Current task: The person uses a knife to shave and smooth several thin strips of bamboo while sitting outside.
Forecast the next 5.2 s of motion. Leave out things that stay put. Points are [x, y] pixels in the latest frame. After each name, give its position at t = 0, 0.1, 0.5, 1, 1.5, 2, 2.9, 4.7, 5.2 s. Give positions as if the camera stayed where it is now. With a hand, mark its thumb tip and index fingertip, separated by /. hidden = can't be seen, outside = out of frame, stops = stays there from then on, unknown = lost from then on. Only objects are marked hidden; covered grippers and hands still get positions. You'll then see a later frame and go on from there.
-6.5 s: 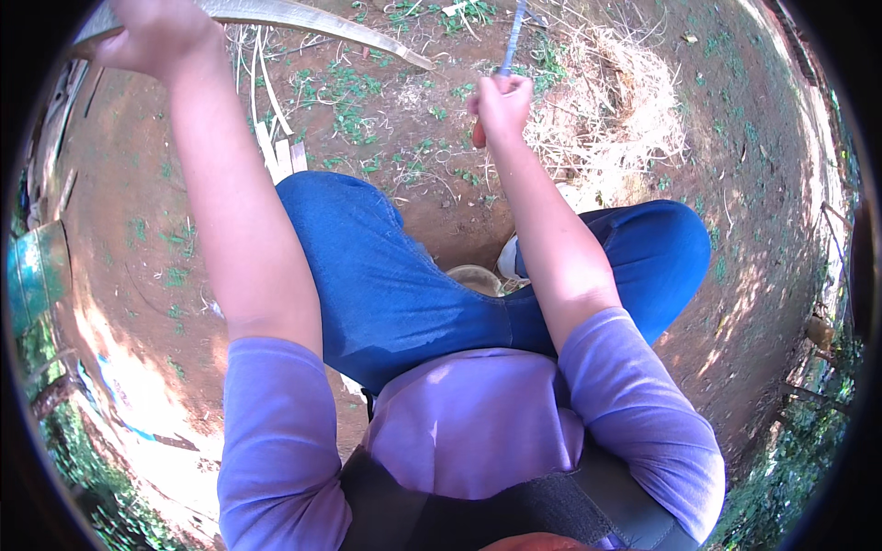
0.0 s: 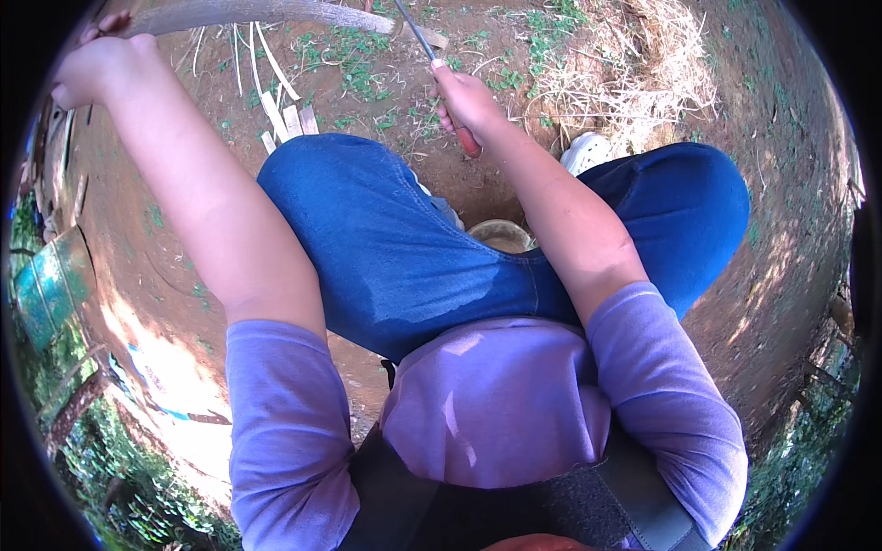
knife with reddish handle: [437, 65] [443, 66] [456, 77] [457, 79] [461, 81] [439, 85] [426, 70] [395, 59] [481, 32]
long thin bamboo strip: hidden [250, 11] [243, 2] outside outside outside [234, 6] [209, 3] outside
right hand: [440, 65]/[436, 96] [445, 69]/[439, 97] [454, 79]/[455, 88] [455, 76]/[453, 85] [456, 77]/[453, 91] [436, 83]/[435, 99] [422, 66]/[424, 82] [381, 58]/[387, 71] [471, 5]/[465, 27]

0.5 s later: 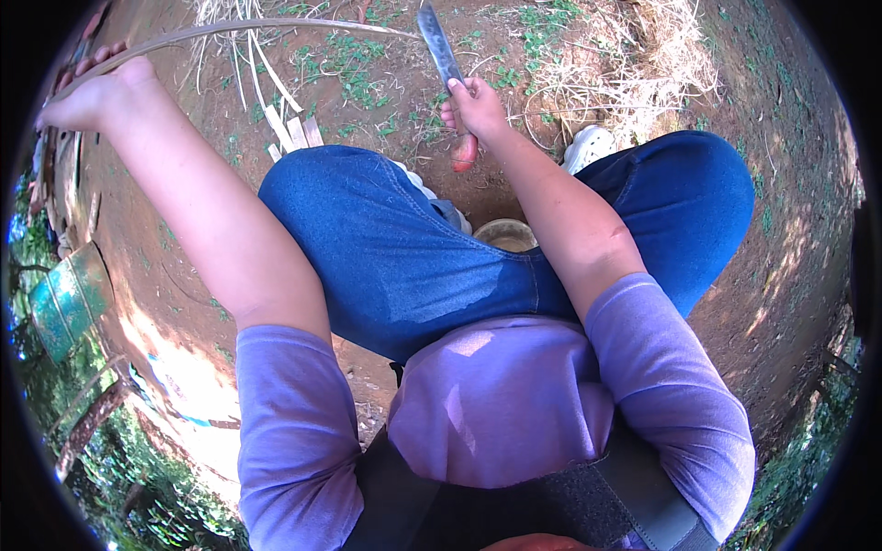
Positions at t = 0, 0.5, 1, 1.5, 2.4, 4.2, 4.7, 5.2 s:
knife with reddish handle: [452, 80] [455, 81] [458, 83] [436, 89] [423, 75] [388, 67] [472, 33] outside
long thin bamboo strip: [234, 25] [249, 14] [255, 5] [240, 9] [225, 31] [199, 31] [228, 4] outside
right hand: [450, 82]/[453, 91] [452, 79]/[451, 88] [453, 80]/[451, 94] [433, 87]/[434, 104] [418, 71]/[421, 87] [374, 67]/[382, 79] [458, 8]/[456, 30] unknown

